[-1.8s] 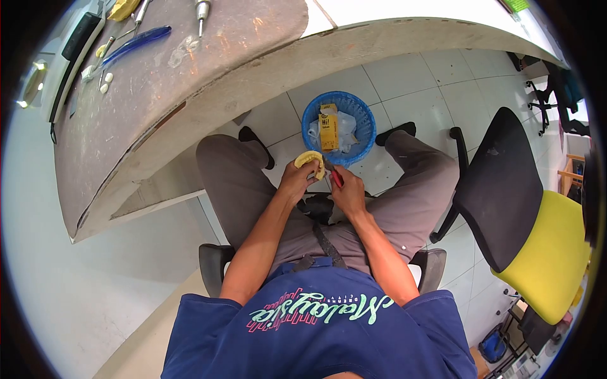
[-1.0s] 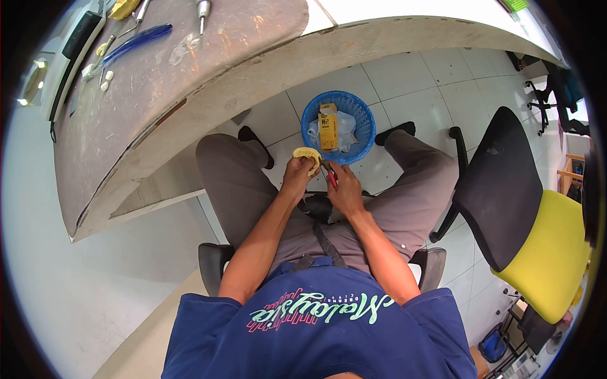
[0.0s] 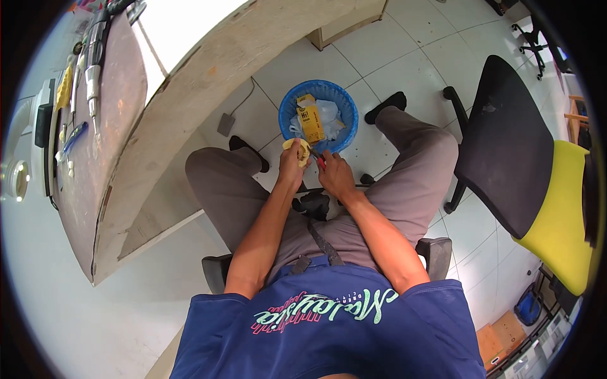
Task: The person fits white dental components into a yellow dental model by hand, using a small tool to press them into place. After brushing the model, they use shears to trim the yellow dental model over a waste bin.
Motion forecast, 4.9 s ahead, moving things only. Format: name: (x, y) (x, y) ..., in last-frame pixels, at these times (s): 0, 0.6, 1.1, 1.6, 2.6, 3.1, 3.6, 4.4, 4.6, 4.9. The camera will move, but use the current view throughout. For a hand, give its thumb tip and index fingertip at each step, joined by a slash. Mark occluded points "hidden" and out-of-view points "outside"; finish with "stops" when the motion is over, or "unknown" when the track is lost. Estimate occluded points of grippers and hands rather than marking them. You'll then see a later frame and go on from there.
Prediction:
yellow dental model: (299, 150) (301, 150) (301, 150) (300, 151) (300, 157) (302, 158) (303, 158) (305, 159) stops
left hand: (295, 136)/(303, 140) (293, 136)/(304, 142) (295, 135)/(303, 142) (291, 135)/(299, 146) (287, 137)/(295, 154) (292, 139)/(297, 156) (296, 144)/(298, 142) (297, 148)/(297, 142) (300, 150)/(301, 147) (299, 151)/(302, 152)

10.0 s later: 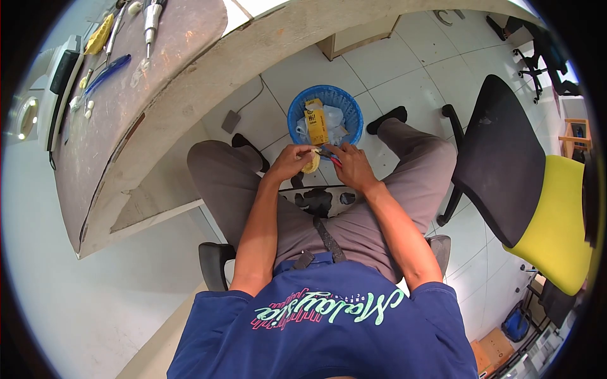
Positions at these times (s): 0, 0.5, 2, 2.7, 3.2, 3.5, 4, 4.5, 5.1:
yellow dental model: (312, 162) (312, 162) (308, 172) (318, 167) (315, 172) (314, 174) (303, 175) stops
red-handled shears: (332, 158) (333, 159) (334, 174) (347, 167) (342, 173) (341, 176) (354, 156) (343, 180) (338, 186)
left hand: (314, 153)/(315, 148) (315, 154)/(313, 149) (308, 166)/(305, 152) (315, 161)/(312, 150) (314, 167)/(309, 153) (312, 169)/(308, 155) (291, 162)/(297, 155) (291, 163)/(293, 158) (299, 169)/(298, 160)
right hand: (337, 161)/(328, 143) (337, 161)/(328, 145) (339, 176)/(322, 142) (350, 173)/(340, 145) (347, 175)/(332, 140) (344, 175)/(329, 145) (349, 166)/(340, 158) (343, 187)/(341, 169) (341, 190)/(336, 165)

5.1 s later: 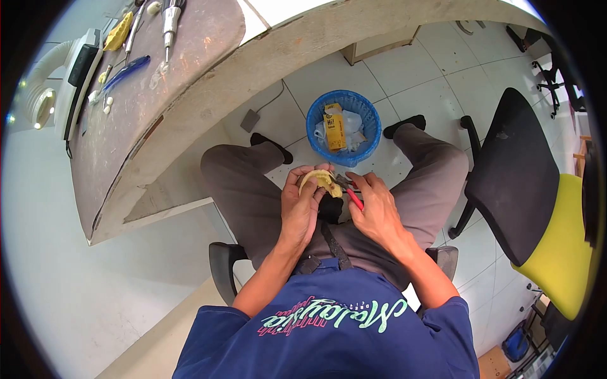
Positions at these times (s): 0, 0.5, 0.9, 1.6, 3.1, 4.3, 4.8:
yellow dental model: (322, 181) (319, 184) (317, 185) (316, 189) (316, 181) (318, 192) (319, 193)
red-handled shears: (351, 193) (350, 192) (351, 196) (350, 196) (373, 175) (355, 203) (361, 201)
left hand: (314, 175)/(313, 166) (309, 180)/(307, 169) (311, 180)/(307, 166) (323, 187)/(308, 164) (308, 171)/(309, 163) (330, 188)/(319, 175) (336, 193)/(324, 177)
right hand: (354, 197)/(351, 172) (351, 197)/(347, 176) (354, 196)/(347, 169) (355, 195)/(346, 168) (367, 183)/(363, 171) (358, 208)/(357, 185) (369, 207)/(363, 169)

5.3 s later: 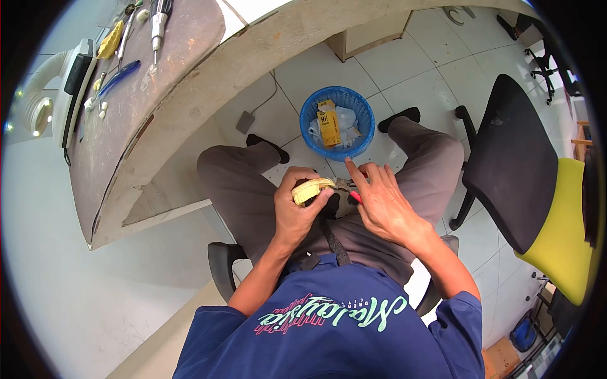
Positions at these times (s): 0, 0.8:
yellow dental model: (311, 189) (316, 163)
red-handled shears: (351, 190) (351, 171)
left hand: (331, 188)/(317, 175) (333, 162)/(321, 151)
right hand: (363, 197)/(353, 158) (357, 175)/(349, 152)

